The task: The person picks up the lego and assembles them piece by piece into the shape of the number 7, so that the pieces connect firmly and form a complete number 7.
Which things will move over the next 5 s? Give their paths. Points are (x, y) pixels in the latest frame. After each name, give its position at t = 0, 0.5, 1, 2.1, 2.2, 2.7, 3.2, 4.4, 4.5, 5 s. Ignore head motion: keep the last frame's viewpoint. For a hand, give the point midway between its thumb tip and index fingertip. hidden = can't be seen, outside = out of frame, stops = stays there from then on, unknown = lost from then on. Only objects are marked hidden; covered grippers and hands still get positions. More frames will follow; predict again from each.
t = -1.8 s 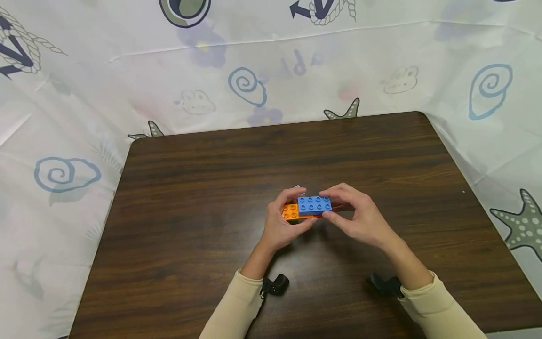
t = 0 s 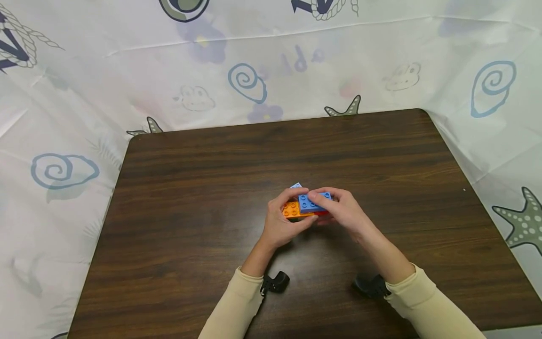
left hand: (304, 206) (304, 205) (304, 204) (305, 205) (305, 205) (295, 201) (293, 205) (287, 206) stops
right hand: (302, 195) (302, 195) (302, 195) (305, 193) (305, 196) (298, 203) stops

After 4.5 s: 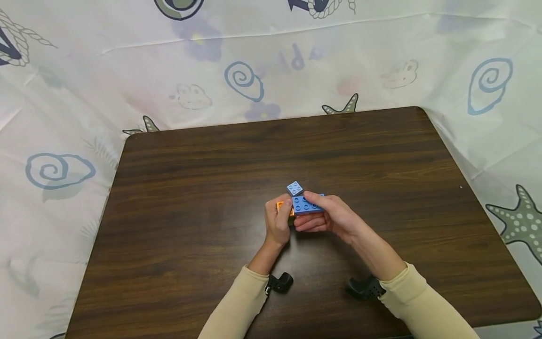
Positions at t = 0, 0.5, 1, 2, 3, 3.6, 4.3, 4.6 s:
long blue lego brick: (308, 204) (308, 204) (308, 205) (307, 201) (283, 188) (258, 186) (258, 190) (260, 190)
small light blue lego brick: (295, 188) (295, 188) (295, 188) (295, 188) (295, 188) (295, 188) (304, 196) (317, 192)
multicolored lego stack: (288, 209) (287, 209) (287, 210) (287, 210) (270, 208) (269, 209) (280, 202) (281, 200)
left hand: (283, 206) (285, 207) (283, 208) (284, 209) (271, 208) (267, 208) (280, 201) (282, 206)
right hand: (293, 204) (293, 204) (293, 205) (295, 203) (306, 197) (296, 192) (295, 195) (308, 190)

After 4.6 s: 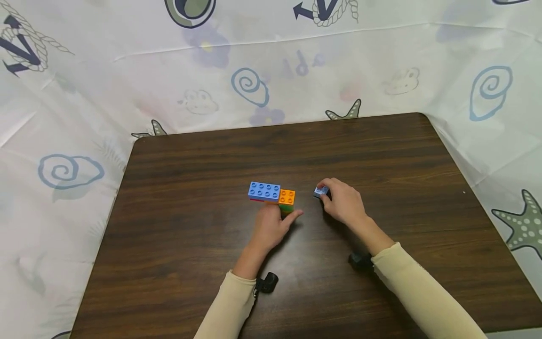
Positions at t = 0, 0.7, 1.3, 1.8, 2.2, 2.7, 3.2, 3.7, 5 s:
small light blue lego brick: (321, 191) (302, 178) (304, 175) (293, 187) stops
right hand: (312, 192) (297, 180) (297, 176) (286, 189) stops

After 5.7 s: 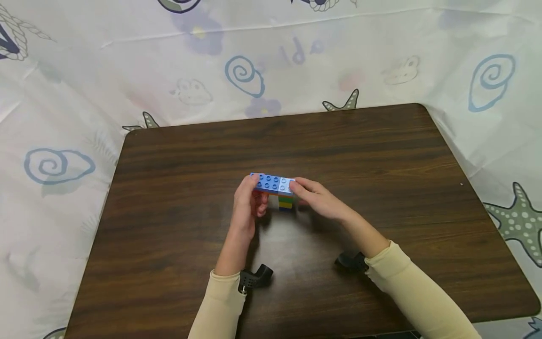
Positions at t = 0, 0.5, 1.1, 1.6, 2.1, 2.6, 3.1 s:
long blue lego brick: (265, 183) (263, 183) (264, 184) (264, 183) (274, 183) (282, 180) (283, 181)
small light blue lego brick: (287, 186) (287, 186) (286, 185) (287, 185) (298, 182) (303, 178) (302, 180)
multicolored lego stack: (286, 201) (285, 201) (286, 200) (286, 200) (295, 199) (304, 205) (304, 204)
left hand: (255, 179) (258, 180) (257, 179) (257, 179) (264, 182) (266, 179) (267, 185)
right hand: (280, 184) (278, 184) (277, 185) (282, 183) (288, 190) (297, 185) (297, 188)

